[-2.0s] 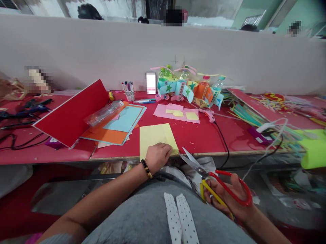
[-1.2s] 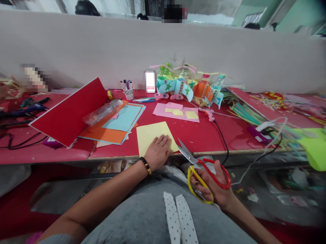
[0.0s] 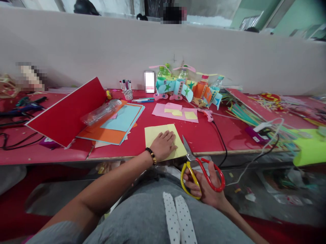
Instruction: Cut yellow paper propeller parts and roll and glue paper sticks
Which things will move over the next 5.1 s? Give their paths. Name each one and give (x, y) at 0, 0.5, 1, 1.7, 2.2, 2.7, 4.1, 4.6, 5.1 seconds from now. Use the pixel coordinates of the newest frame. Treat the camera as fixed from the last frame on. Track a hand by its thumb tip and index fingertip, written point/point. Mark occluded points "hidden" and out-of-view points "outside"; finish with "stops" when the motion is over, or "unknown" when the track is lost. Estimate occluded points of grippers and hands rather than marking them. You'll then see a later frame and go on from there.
red and yellow handled scissors: (194, 163) (191, 160) (194, 162) (193, 158) (193, 159) (192, 152) (203, 150) (206, 138) (206, 138)
large yellow paper sheet: (164, 142) (164, 142) (167, 144) (167, 147) (167, 149) (167, 148) (157, 144) (154, 141) (154, 141)
left hand: (177, 146)/(176, 136) (177, 147)/(176, 136) (179, 152)/(179, 140) (179, 156)/(181, 143) (180, 148)/(180, 137) (180, 148)/(180, 137) (170, 150)/(170, 133) (171, 162)/(173, 150) (148, 156)/(158, 155)
right hand: (209, 162)/(190, 172) (205, 156)/(188, 164) (210, 162)/(190, 171) (204, 157)/(189, 166) (208, 157)/(189, 167) (205, 149)/(189, 157) (205, 160)/(206, 154) (191, 152)/(191, 139) (174, 154)/(170, 154)

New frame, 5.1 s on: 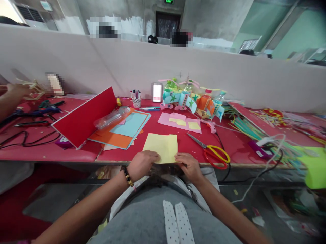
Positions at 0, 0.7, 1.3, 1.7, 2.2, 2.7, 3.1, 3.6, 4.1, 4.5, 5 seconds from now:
large yellow paper sheet: (158, 148) (160, 152) (121, 124) (127, 136) (124, 134) stops
yellow paper strip: (173, 148) (189, 152) (182, 147) (178, 143) (179, 132) (181, 122) (168, 126) stops
left hand: (153, 161)/(162, 161) (147, 159)/(154, 158) (110, 133)/(118, 128) (132, 136)/(138, 126) (171, 130)/(169, 134) (169, 122)/(166, 126) (167, 121)/(169, 125) (169, 124)/(169, 126) (169, 125)/(166, 124) (168, 124)/(164, 125) (167, 123)/(161, 125)
right hand: (178, 162)/(174, 161) (188, 153)/(187, 153) (191, 146)/(192, 148) (187, 140)/(188, 140) (188, 132)/(188, 135) (182, 125)/(181, 121) (175, 126)/(170, 117) (174, 127)/(171, 117) (176, 124)/(176, 124) (175, 124)/(176, 125) (175, 126)/(177, 128)

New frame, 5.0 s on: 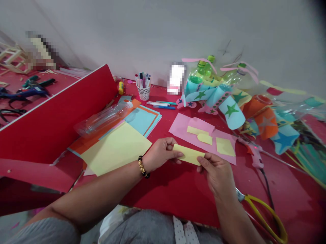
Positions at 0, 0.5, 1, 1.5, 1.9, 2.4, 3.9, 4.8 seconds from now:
yellow paper strip: (189, 155) (189, 155) (189, 155) (190, 155) (189, 155) (189, 151) (180, 153) (183, 150)
left hand: (185, 155)/(175, 150) (186, 154)/(174, 150) (184, 151)/(175, 150) (180, 149)/(179, 148) (177, 150)/(177, 149) (174, 150)/(177, 146) (188, 158)/(186, 161) (186, 153)/(184, 155)
right hand: (197, 157)/(201, 160) (198, 157)/(200, 160) (199, 157)/(199, 157) (203, 160)/(203, 154) (205, 162)/(205, 159) (204, 161)/(203, 157) (189, 163)/(187, 169) (190, 163)/(190, 169)

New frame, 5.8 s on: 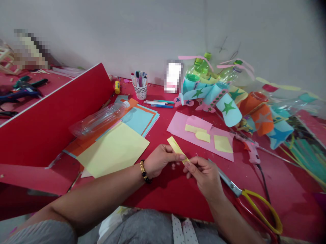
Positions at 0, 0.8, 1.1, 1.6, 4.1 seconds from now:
red and yellow handled scissors: (243, 197) (243, 197) (243, 197) (243, 197) (202, 195)
yellow paper strip: (178, 150) (180, 152) (181, 148) (177, 149) (178, 138)
left hand: (187, 157)/(183, 162) (174, 139)/(167, 146) (183, 150)/(180, 151) (187, 158)/(182, 161) (182, 152)/(179, 155)
right hand: (186, 163)/(186, 169) (187, 162)/(187, 171) (188, 160)/(189, 169) (188, 160)/(186, 166) (200, 203)/(200, 198)

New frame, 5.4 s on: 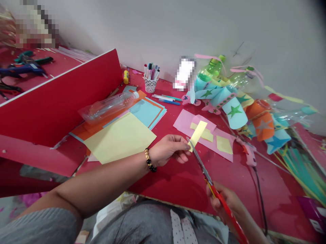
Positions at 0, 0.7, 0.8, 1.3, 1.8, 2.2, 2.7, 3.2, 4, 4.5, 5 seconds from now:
red and yellow handled scissors: (212, 187) (211, 188) (212, 189) (211, 196) (212, 196) (212, 195) stops
yellow paper strip: (197, 136) (197, 137) (196, 138) (186, 143) (187, 141) (187, 141) (187, 141) (189, 144) (191, 146) (192, 151) (192, 152)
left hand: (191, 147)/(189, 150) (191, 145)/(189, 149) (187, 138)/(188, 144) (186, 141)/(182, 142) (187, 140)/(184, 141) (187, 140)/(185, 141) (187, 140)/(185, 141) (190, 143)/(188, 144) (190, 144)/(189, 144) (193, 149)/(190, 150) (191, 150)/(191, 151)
right hand: (207, 196)/(209, 195) (209, 198)/(206, 201) (211, 199)/(206, 203) (214, 206)/(209, 210) (219, 204)/(208, 210) (217, 202)/(207, 209) (215, 202)/(205, 209) (215, 198)/(204, 203) (213, 201)/(206, 207) (215, 201)/(205, 202) (216, 204)/(205, 208)

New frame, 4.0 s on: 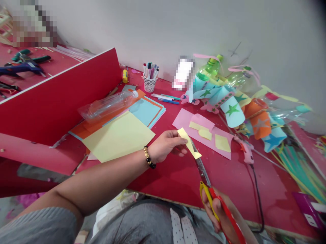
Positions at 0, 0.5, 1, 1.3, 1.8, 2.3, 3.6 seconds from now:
yellow paper strip: (190, 144) (191, 148) (191, 150) (190, 150) (192, 155) (191, 156) (181, 153)
left hand: (189, 141)/(188, 142) (191, 146)/(189, 147) (190, 147)/(190, 149) (191, 148)/(189, 149) (193, 147)/(190, 151) (194, 149)/(190, 153) (189, 150)/(188, 152)
right hand: (212, 197)/(204, 203) (214, 197)/(204, 199) (214, 200)/(204, 204) (215, 202)/(203, 205) (214, 198)/(205, 202) (217, 202)/(202, 202) (216, 205)/(211, 210)

